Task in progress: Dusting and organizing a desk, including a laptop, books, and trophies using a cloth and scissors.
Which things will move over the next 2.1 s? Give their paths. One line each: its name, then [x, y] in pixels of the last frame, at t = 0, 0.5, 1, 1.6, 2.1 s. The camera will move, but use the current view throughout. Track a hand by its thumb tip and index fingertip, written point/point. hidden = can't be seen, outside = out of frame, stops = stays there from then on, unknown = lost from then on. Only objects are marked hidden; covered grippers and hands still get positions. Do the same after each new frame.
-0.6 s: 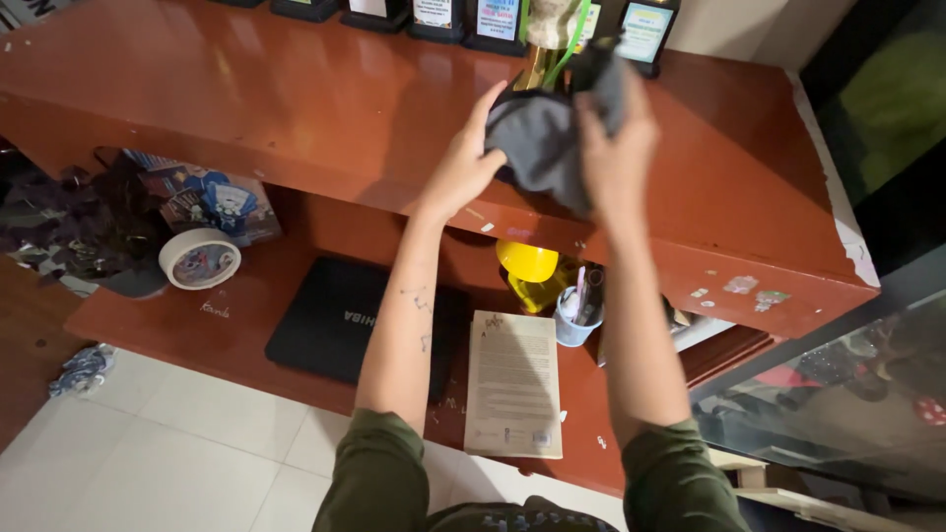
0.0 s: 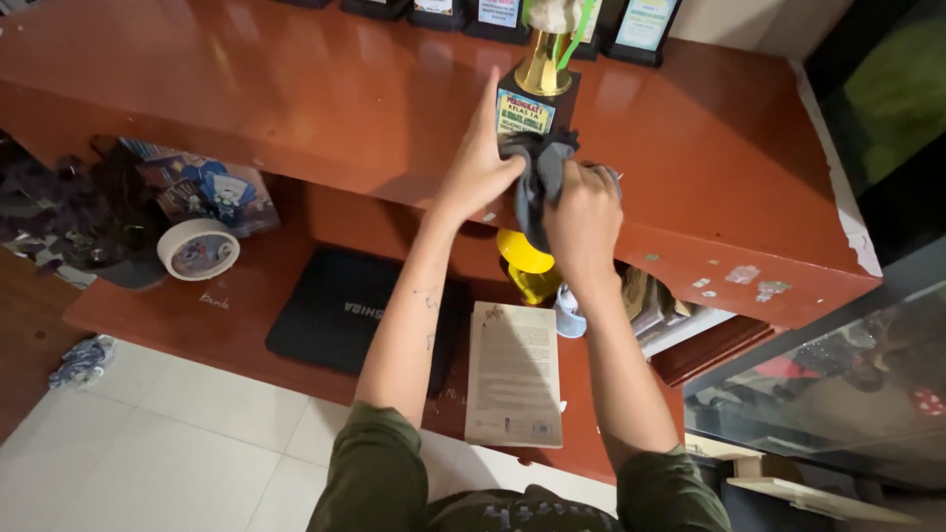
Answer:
gray and yellow cleaning cloth: [541, 171] [516, 226] [507, 86] [500, 149] [506, 177]
left hand: [519, 158]/[503, 69] [544, 243]/[502, 191] [505, 104]/[495, 57] [508, 151]/[487, 122] [523, 198]/[487, 171]
right hand: [562, 192]/[568, 162] [575, 188]/[509, 204] [547, 96]/[596, 34] [539, 97]/[574, 52] [537, 100]/[558, 58]

